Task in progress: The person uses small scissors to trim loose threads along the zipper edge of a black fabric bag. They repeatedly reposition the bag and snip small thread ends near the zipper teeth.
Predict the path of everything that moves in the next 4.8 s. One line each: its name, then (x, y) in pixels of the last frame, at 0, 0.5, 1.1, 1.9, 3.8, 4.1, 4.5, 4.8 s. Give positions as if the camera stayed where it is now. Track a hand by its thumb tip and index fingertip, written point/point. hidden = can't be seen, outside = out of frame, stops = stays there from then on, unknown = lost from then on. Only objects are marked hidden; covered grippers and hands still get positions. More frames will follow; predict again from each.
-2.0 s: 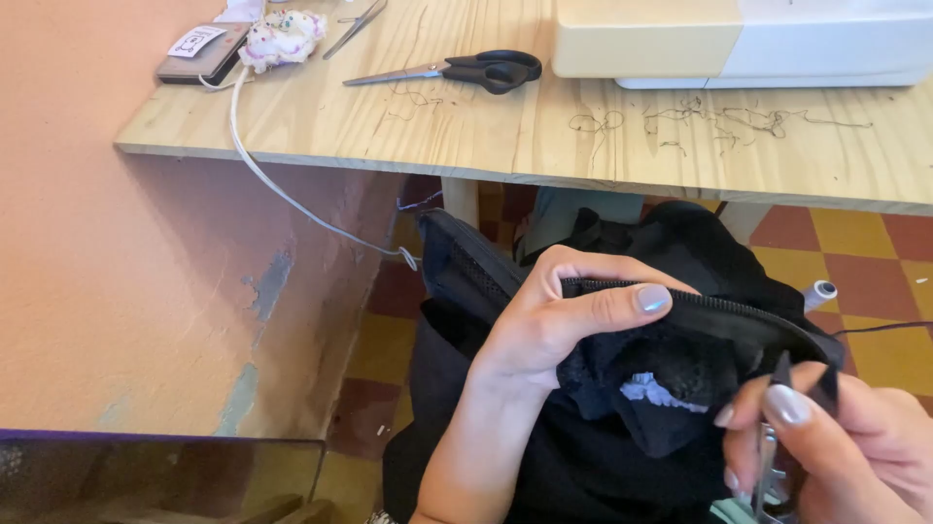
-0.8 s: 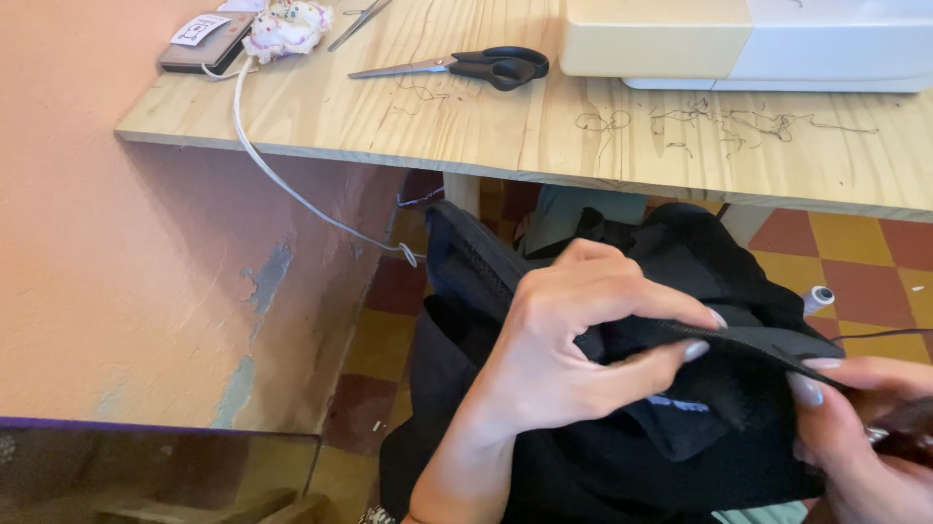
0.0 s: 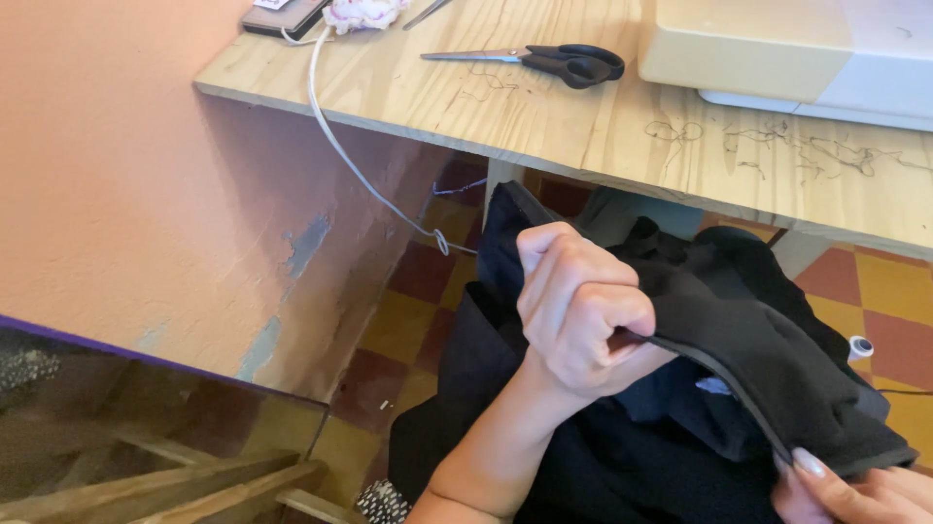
black zippered fabric bag: (641, 378) (636, 373) (608, 380) (640, 386) (679, 379) (682, 375) (639, 397) (649, 387)
small metal thread snips: (928, 436) (908, 399) (839, 377) hidden hidden hidden hidden hidden
left hand: (687, 313)/(636, 318) (698, 371)/(725, 378) (789, 417)/(775, 442) (697, 355)/(675, 323) (521, 230)/(525, 275) (533, 227)/(525, 277) (674, 274)/(679, 315) (713, 293)/(719, 329)
right hand: (792, 462)/(775, 498) (762, 450)/(768, 330) (734, 384)/(757, 421) (842, 341)/(868, 344) unknown

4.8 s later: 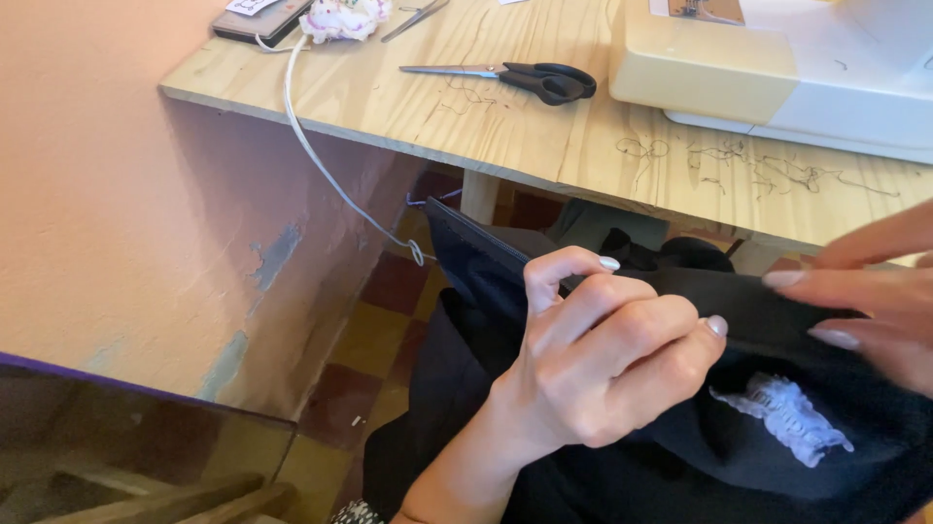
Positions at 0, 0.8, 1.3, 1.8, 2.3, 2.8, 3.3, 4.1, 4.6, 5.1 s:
black zippered fabric bag: (641, 400) (614, 389) (630, 387) (615, 379) (637, 389) (627, 383) (640, 393) (630, 391) (635, 388) (641, 392)
small metal thread snips: hidden hidden (876, 312) hidden hidden hidden hidden (880, 308) (892, 322) (906, 338)
left hand: (701, 306)/(707, 341) (691, 330)/(712, 347) (707, 326)/(712, 353) (681, 309)/(716, 338) (710, 330)/(740, 345) (724, 314)/(740, 345) (717, 334)/(731, 358) (715, 353)/(731, 373) (729, 355)/(747, 377) (742, 380)/(751, 390)
right hand: (830, 309)/(777, 271) (878, 275)/(849, 240) (753, 277)/(750, 308) (848, 221)/(833, 190) (851, 376)/(784, 332) unknown

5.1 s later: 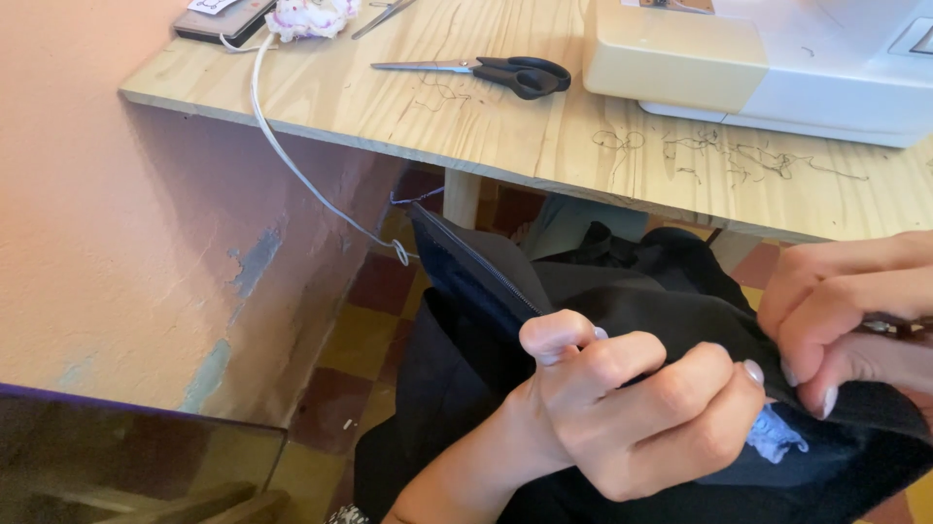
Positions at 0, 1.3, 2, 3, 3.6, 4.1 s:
small metal thread snips: (892, 326) (917, 158) (923, 356) outside outside outside
left hand: (728, 381)/(737, 389) (713, 384)/(729, 392) (744, 381)/(749, 369) (789, 405)/(779, 398) (772, 402)/(763, 402) (742, 387)/(756, 382)
right hand: (776, 379)/(802, 393) (789, 163)/(809, 210) (812, 402)/(821, 396) (881, 456)/(836, 392) (900, 379)/(879, 372) (865, 301)/(808, 242)

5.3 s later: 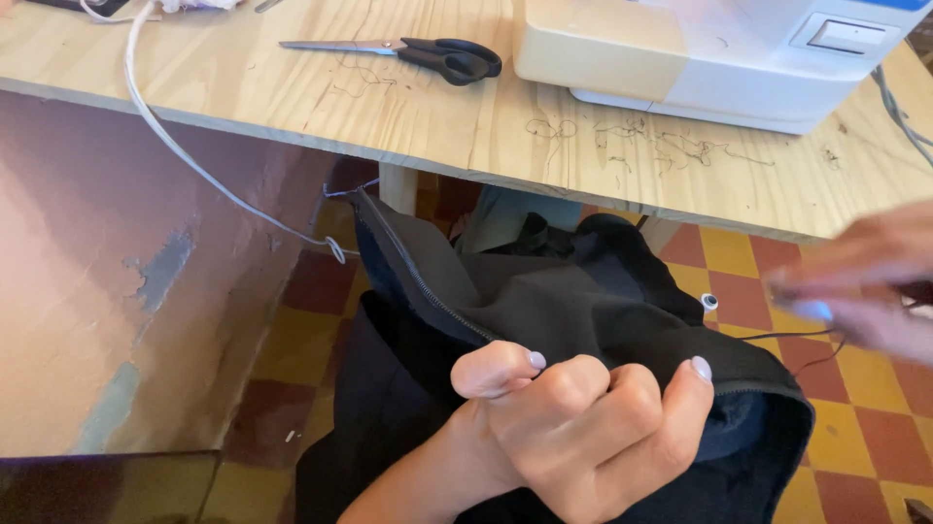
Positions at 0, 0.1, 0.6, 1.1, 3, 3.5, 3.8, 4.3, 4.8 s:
black zippered fabric bag: (561, 378) (565, 378) (565, 378) (519, 368) (544, 377) (569, 371) (562, 371) stops
small metal thread snips: (915, 294) hidden hidden hidden hidden (771, 430) (750, 455) stops
left hand: (664, 393)/(687, 380) (668, 395)/(687, 382) (639, 401)/(665, 388) (575, 348)/(584, 357) (645, 395)/(620, 417) (686, 400)/(680, 409) (692, 395)/(666, 411) (695, 400)/(674, 410) (693, 402)/(668, 418)
right hand: (812, 315)/(763, 284) (816, 384)/(768, 338) (801, 325)/(773, 282) (689, 445)/(708, 366) unknown

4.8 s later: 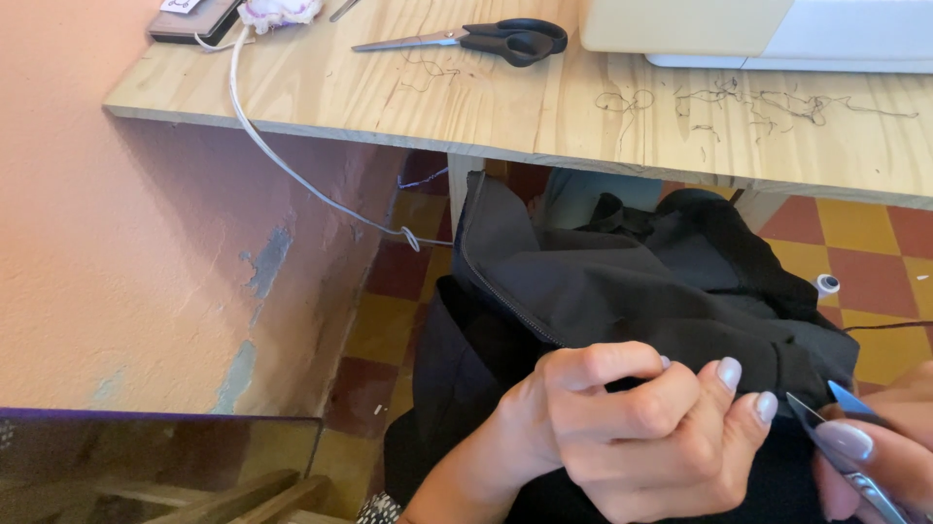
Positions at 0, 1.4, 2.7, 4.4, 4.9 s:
black zippered fabric bag: (620, 364) (625, 368) (617, 376) (697, 365) (682, 357)
small metal thread snips: (857, 457) (904, 381) hidden hidden hidden
left hand: (772, 402)/(744, 417) (778, 397)/(743, 416) (709, 317)/(710, 341) (579, 257)/(557, 270) (578, 258)/(567, 271)
right hand: (812, 406)/(841, 508) (800, 433)/(816, 363) unknown

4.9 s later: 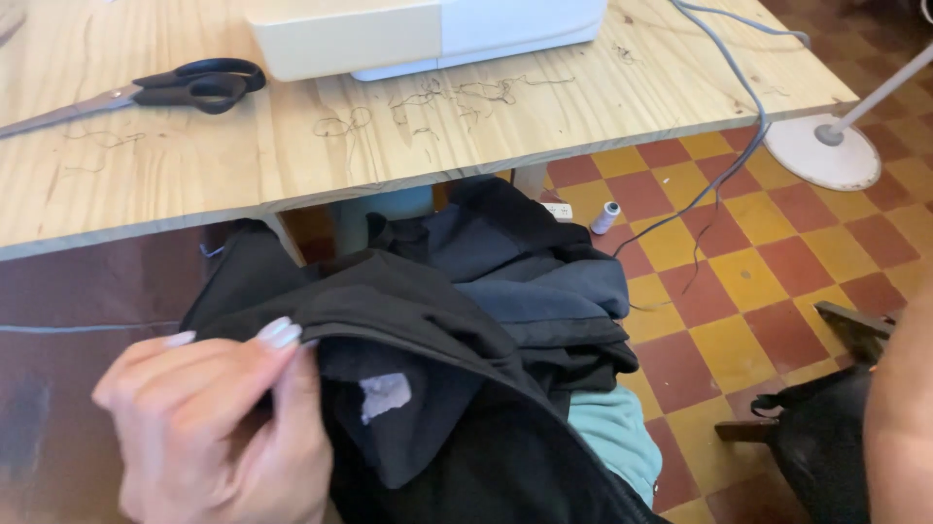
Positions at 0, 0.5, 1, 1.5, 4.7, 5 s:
black zippered fabric bag: (437, 378) (387, 435) (406, 441) (403, 451) (395, 488) (436, 426)
small metal thread snips: hidden hidden (645, 369) hidden hidden (649, 306)
left hand: (297, 325)/(289, 344) (412, 364)/(432, 377) (403, 463)/(419, 472) outside/(456, 490) (415, 421)/(427, 444) (421, 379)/(433, 373)

